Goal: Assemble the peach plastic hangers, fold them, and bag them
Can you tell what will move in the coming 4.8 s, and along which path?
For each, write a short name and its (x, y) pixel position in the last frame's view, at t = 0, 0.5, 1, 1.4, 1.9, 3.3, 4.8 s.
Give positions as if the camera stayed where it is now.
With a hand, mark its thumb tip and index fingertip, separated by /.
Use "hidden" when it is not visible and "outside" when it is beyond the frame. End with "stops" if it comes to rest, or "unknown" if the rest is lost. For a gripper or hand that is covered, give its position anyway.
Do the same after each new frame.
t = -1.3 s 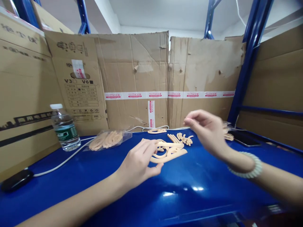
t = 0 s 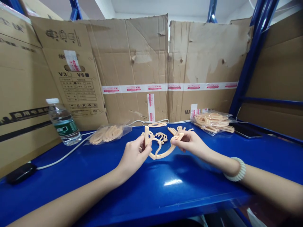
peach plastic folding hanger: (160, 149) (159, 147) (163, 158) (154, 170) (156, 174) (152, 161) (158, 152)
left hand: (151, 144)/(151, 145) (150, 140)/(151, 141) (167, 161)/(158, 157) (165, 158)/(164, 157) (163, 156)/(161, 168) (156, 143)/(160, 144) (159, 141)/(162, 145)
right hand: (170, 141)/(176, 145) (176, 133)/(178, 135) (168, 151)/(171, 148) (168, 155)/(167, 156) (173, 159)/(166, 162) (194, 130)/(187, 127) (164, 165)/(161, 165)

